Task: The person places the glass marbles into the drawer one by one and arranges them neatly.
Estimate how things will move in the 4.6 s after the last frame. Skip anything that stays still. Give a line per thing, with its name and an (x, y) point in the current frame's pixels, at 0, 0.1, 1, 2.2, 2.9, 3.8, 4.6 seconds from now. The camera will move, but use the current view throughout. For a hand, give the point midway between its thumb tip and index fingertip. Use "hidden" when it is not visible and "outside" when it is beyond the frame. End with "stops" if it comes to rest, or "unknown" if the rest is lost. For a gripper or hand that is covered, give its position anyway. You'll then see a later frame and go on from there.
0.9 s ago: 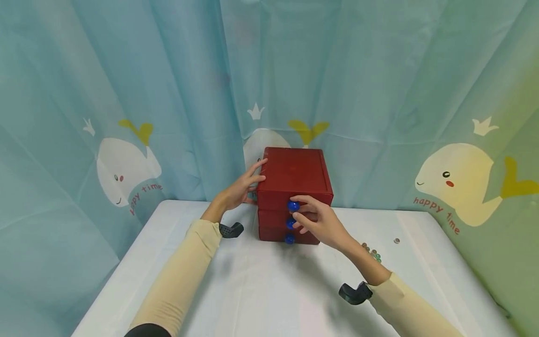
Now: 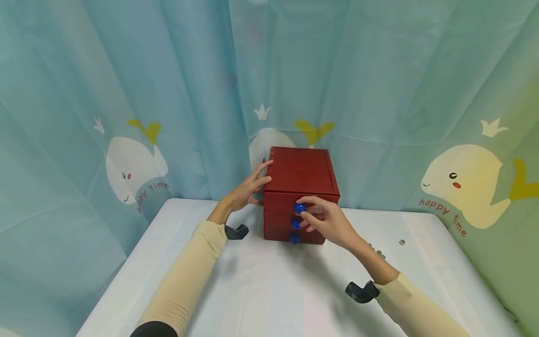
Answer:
red drawer with blue knob: (301, 203) (301, 204) (301, 209) (302, 229) (302, 234) stops
right hand: (299, 211) (300, 213) (301, 224) (302, 266) (301, 277) (362, 287) (388, 258)

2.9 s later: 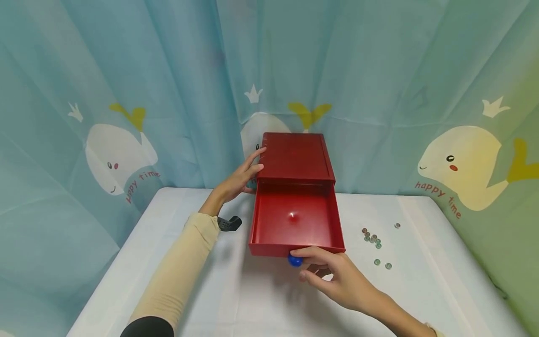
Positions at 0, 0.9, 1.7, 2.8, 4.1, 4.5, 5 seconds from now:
right hand: (296, 267) (357, 276) (383, 245) (390, 268) (390, 269) (390, 268) (392, 263)

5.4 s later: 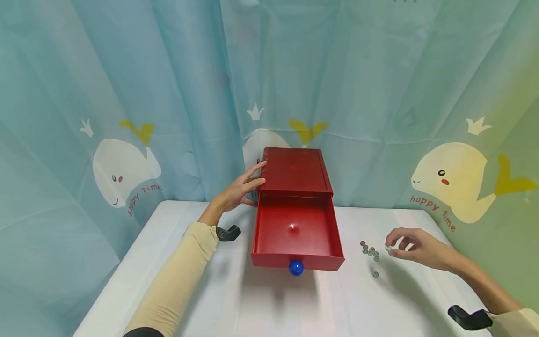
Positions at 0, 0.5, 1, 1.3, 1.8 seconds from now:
greenish glass marble: (388, 248) (391, 218) (387, 196) (374, 188) (336, 182)
right hand: (391, 252) (393, 224) (389, 201) (376, 192) (339, 186)

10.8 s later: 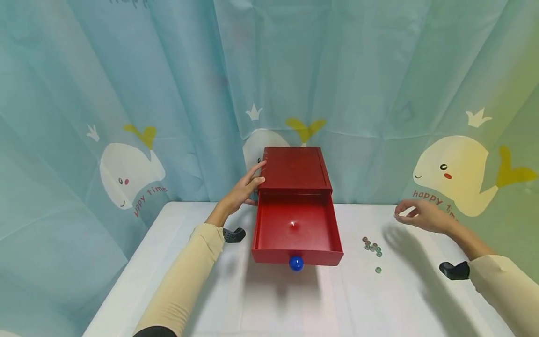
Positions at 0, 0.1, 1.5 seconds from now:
brownish glass marble: (396, 215) (395, 212) (373, 152)
right hand: (397, 219) (397, 217) (376, 157)

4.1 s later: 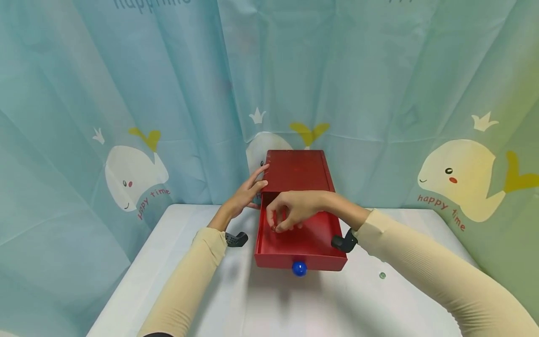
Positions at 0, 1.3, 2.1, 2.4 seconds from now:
right hand: (276, 232) (275, 229) (295, 211) (305, 209)

